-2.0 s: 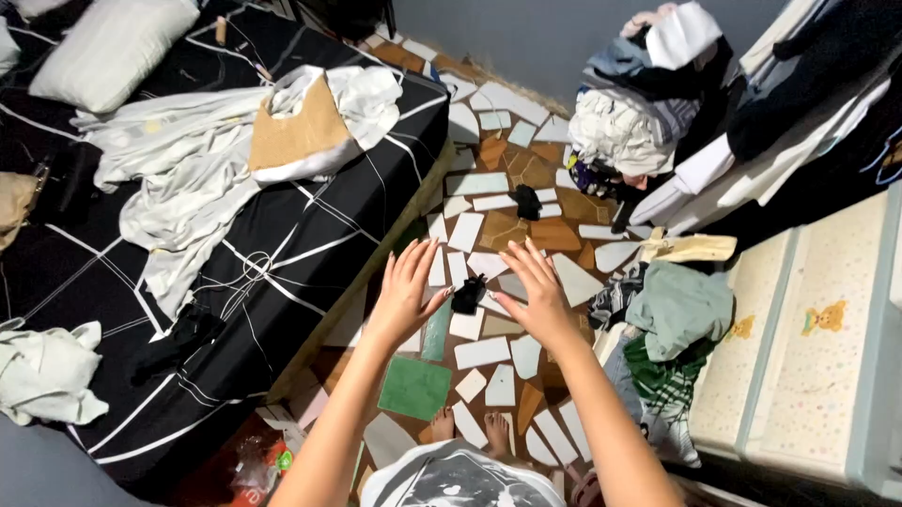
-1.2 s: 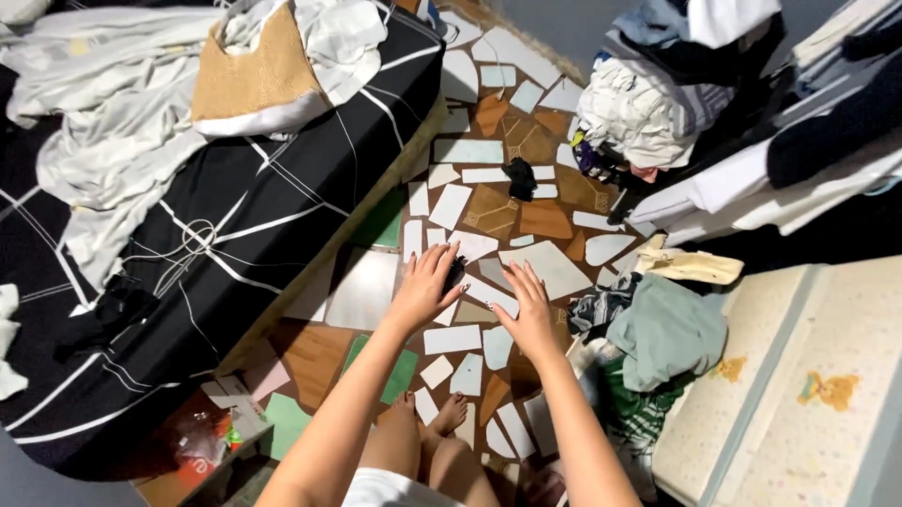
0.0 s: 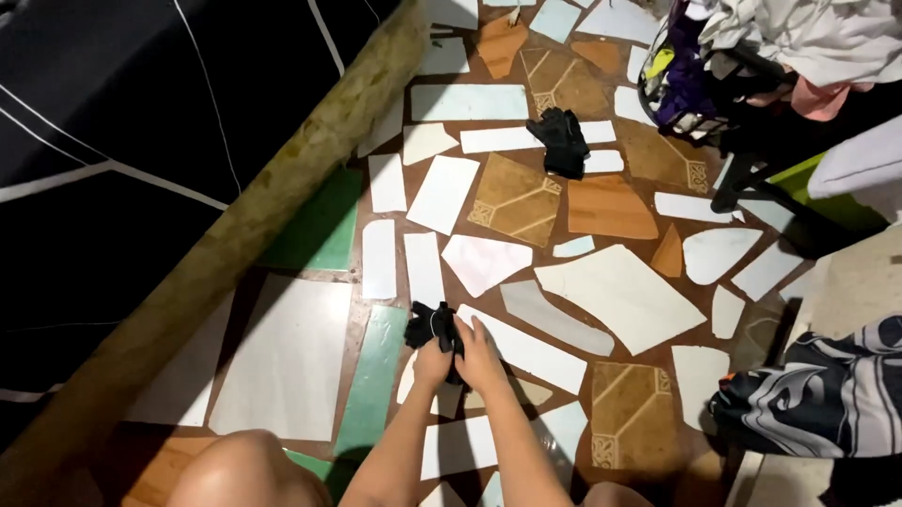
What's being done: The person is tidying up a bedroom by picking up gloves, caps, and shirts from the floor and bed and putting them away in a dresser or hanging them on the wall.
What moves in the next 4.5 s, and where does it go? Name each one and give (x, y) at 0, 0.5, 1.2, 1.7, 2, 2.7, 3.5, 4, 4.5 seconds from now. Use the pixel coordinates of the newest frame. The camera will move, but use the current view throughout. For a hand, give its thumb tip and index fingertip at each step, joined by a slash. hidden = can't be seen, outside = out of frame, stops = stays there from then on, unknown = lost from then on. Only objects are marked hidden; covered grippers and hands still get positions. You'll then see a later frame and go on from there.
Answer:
black fingerless glove: (434, 331) (441, 268) (476, 190) (520, 222) (518, 231) (463, 185) outside outside outside
black fingerless glove: (560, 141) (560, 141) (560, 141) (560, 141) (582, 150) (648, 69) hidden hidden hidden
left hand: (453, 342)/(446, 340) (435, 264)/(438, 264) (485, 164)/(478, 155) (538, 187)/(534, 185) (534, 196)/(524, 194) (460, 83)/(505, 88) unknown
right hand: (456, 356)/(457, 314) (449, 300)/(454, 273) (528, 212)/(547, 169) (557, 211)/(564, 180) (557, 214)/(558, 175) (747, 98)/(727, 88) unknown

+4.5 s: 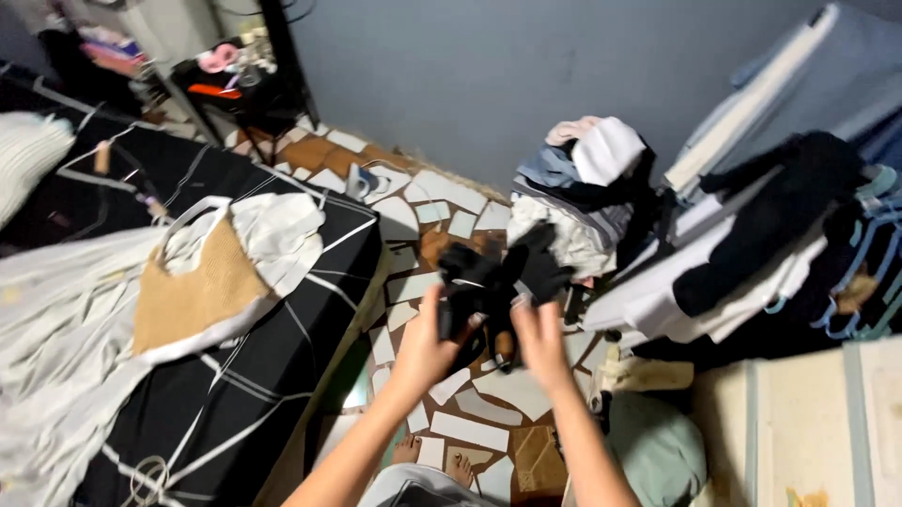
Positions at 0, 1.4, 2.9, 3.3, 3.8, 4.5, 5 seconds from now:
black fingerless glove: (465, 289) (435, 278) (452, 304) (402, 233) (468, 257) (439, 258) (440, 231)
black fingerless glove: (530, 275) (480, 251) (491, 270) (532, 271) (515, 283) (521, 257) (569, 268)
left hand: (471, 320)/(438, 287) (418, 215)/(425, 222) (464, 312)/(484, 317) (417, 254)/(421, 242) (505, 351)/(481, 259) (462, 291)/(448, 256) (456, 289)/(441, 243)
right hand: (525, 304)/(529, 280) (462, 265)/(478, 246) (505, 262)/(506, 256) (569, 254)/(568, 243) (546, 261)/(546, 249) (512, 288)/(521, 267) (549, 278)/(564, 280)

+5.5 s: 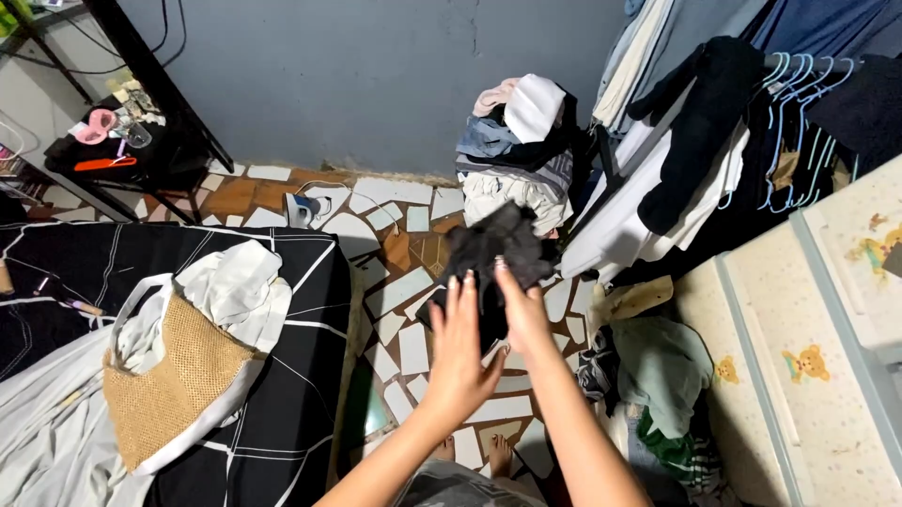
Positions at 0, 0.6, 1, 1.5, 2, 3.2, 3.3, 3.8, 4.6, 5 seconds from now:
black fingerless glove: (465, 282) (548, 334) (771, 368) outside hidden outside outside outside outside outside
black fingerless glove: (503, 253) (597, 295) (846, 347) outside hidden outside outside outside outside outside
left hand: (500, 357)/(474, 285) (528, 367)/(525, 354) (614, 393)/(627, 360) (743, 353)/(755, 356) outside outside outside outside outside outside
right hand: (501, 268)/(499, 260) (569, 297)/(571, 277) (733, 328)/(753, 310) outside outside outside outside outside outside outside

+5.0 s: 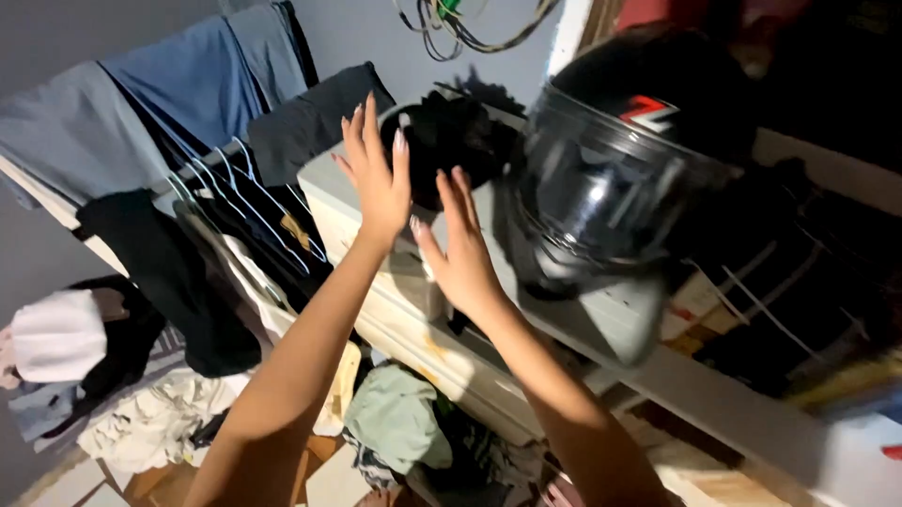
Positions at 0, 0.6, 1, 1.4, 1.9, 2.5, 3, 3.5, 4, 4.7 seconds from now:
black cloth with white grid lines: (768, 289) (768, 289) (754, 189) (655, 235) (623, 382) (506, 441) (533, 459) (490, 400) (471, 340) (464, 293)
left hand: (403, 138)/(371, 99) (614, 272)/(608, 206) (657, 307)/(656, 243) (706, 352)/(656, 254) (561, 382)/(564, 351) (606, 461)/(547, 401) (464, 421)/(471, 399) (466, 398)/(458, 388) (400, 317)/(403, 311) (424, 243)/(435, 255)
right hand: (420, 227)/(444, 174) (641, 274)/(679, 222) (722, 232)/(717, 192) (712, 275)/(728, 213) (660, 324)/(623, 339) (552, 399)/(519, 378) (555, 418)/(544, 427) (495, 393)/(489, 382) (523, 352)/(520, 329) (501, 324)/(484, 294)

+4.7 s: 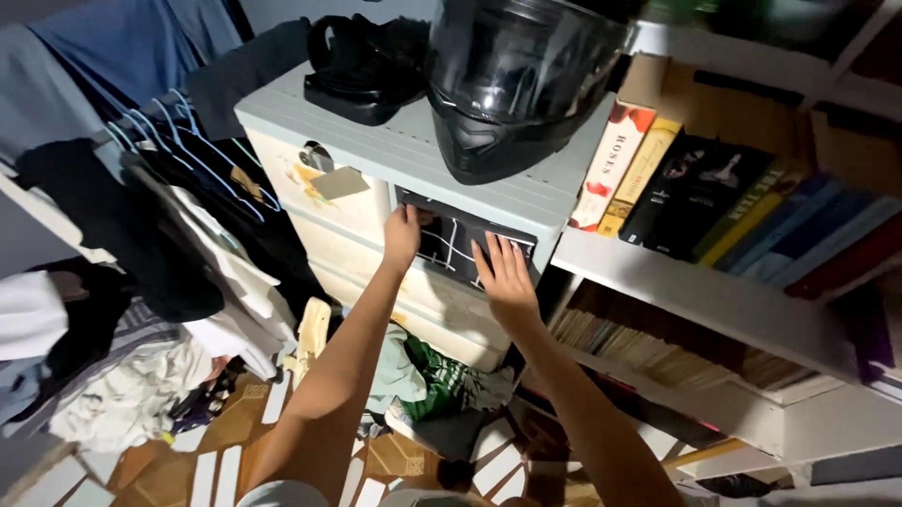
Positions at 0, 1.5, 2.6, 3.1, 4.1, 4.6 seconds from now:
black cloth with white grid lines: (458, 244) (487, 204) (485, 210) (489, 212) (482, 218) (490, 229)
left hand: (413, 201)/(424, 214) (474, 199)/(445, 168) (449, 225)/(446, 215) (447, 205)/(430, 198) (474, 251)/(474, 234) (486, 257)/(479, 245)
right hand: (498, 271)/(479, 241) (508, 215)/(503, 183) (497, 253)/(492, 229) (484, 258)/(481, 233) (489, 259)/(486, 244) (494, 273)/(490, 262)

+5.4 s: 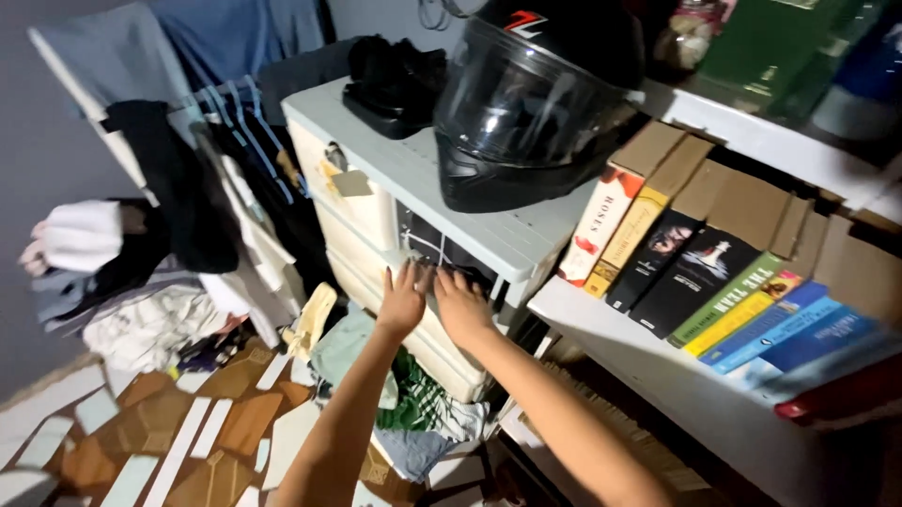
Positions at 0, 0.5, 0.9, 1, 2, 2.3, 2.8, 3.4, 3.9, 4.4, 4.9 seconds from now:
cream cap: (310, 321) (310, 321) (310, 321) (310, 321) (310, 321) (310, 321) (310, 321) (310, 321) (310, 321) (310, 321) (250, 359)
left hand: (423, 291)/(429, 265) (365, 399)/(328, 363) (332, 464)/(281, 425) (318, 476)/(268, 433) outside/(307, 506) outside outside (169, 486)/(114, 445) (257, 418)/(222, 394) (276, 395)/(263, 389) (228, 345)/(241, 346)
right hand: (444, 301)/(438, 276) (428, 358)/(422, 316) (435, 419)/(443, 373) (427, 429)/(436, 386) outside/(514, 506) outside outside (262, 460)/(261, 418) (290, 390)/(283, 364) (299, 373)/(287, 353) (277, 358)/(264, 338)

